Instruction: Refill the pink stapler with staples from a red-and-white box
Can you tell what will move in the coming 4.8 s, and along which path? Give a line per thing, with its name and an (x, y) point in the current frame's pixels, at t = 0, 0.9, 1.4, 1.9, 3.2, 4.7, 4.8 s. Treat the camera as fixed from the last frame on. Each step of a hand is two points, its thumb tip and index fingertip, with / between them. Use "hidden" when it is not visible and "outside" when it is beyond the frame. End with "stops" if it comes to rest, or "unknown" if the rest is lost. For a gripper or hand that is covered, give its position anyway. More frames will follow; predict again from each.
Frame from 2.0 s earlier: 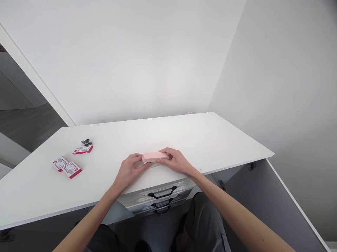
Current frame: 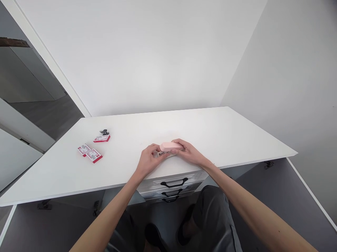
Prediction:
pink stapler: (170, 148) (166, 147) (171, 148) (173, 149) (179, 147) stops
red-and-white staple box: (94, 155) (94, 155) (94, 155) (94, 155) (119, 158) (186, 156) (186, 155)
left hand: (170, 153)/(163, 155) (168, 153)/(168, 152) (168, 155)/(169, 151) (165, 151)/(164, 148) (125, 159)/(121, 148) (185, 163)/(181, 152) (183, 162)/(180, 153)
right hand: (173, 150)/(169, 146) (167, 145)/(167, 143) (170, 143)/(174, 145) (179, 150)/(182, 134) (196, 143)/(194, 144) (193, 151)/(193, 148) (194, 150)/(194, 147)

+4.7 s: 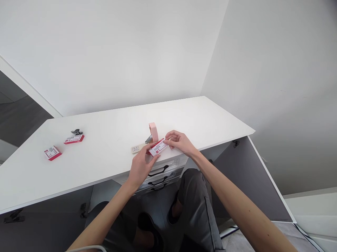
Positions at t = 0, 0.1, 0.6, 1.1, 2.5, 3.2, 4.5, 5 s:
red-and-white staple box: (158, 148) (158, 147) (158, 147) (112, 156) (107, 154) (105, 155) (103, 158) (103, 158)
left hand: (159, 154)/(156, 145) (156, 154)/(155, 146) (151, 155)/(150, 149) (110, 161)/(110, 153) (98, 158)/(106, 161) (97, 157)/(105, 161) (92, 156)/(98, 152) (96, 158)/(100, 151)
right hand: (165, 142)/(166, 139) (165, 141)/(167, 139) (165, 142)/(165, 138) (122, 154)/(115, 152) (116, 151)/(116, 149) (114, 152)/(114, 151) (110, 157)/(113, 156) (106, 159)/(111, 157)

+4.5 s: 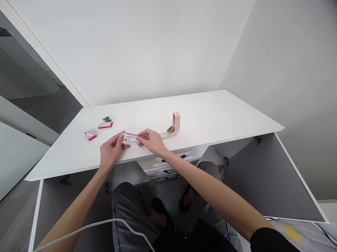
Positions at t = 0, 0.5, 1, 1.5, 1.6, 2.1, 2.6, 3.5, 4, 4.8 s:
red-and-white staple box: (131, 139) (131, 139) (121, 137) (107, 133) stops
small strip of metal staples: (128, 146) (128, 146) (128, 146) (128, 146) (128, 146) (134, 141) (140, 139) (144, 137) (169, 125) (175, 121)
left hand: (123, 135)/(126, 134) (127, 137)/(128, 132) (113, 133)/(113, 133) (122, 143)/(125, 138) (129, 149)/(134, 144) (133, 145)/(133, 142) (137, 138)/(137, 135) (142, 137)/(141, 134) (164, 127)/(163, 128) (170, 128)/(170, 128)
right hand: (137, 138)/(139, 137) (134, 139)/(137, 138) (149, 149)/(148, 146) (195, 122)/(195, 122) (194, 123)/(194, 123) stops

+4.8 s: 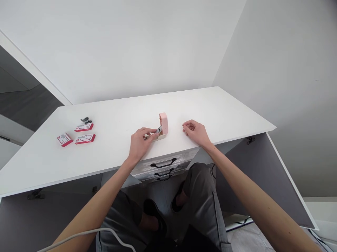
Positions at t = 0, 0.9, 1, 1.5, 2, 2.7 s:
pink stapler: (162, 128) (162, 128) (162, 128) (159, 130) (157, 133) (147, 133)
left hand: (157, 133)/(158, 133) (158, 135)/(155, 126) (161, 133)/(160, 119) (158, 137)/(167, 119) (154, 145)/(158, 128) (142, 141)/(144, 130)

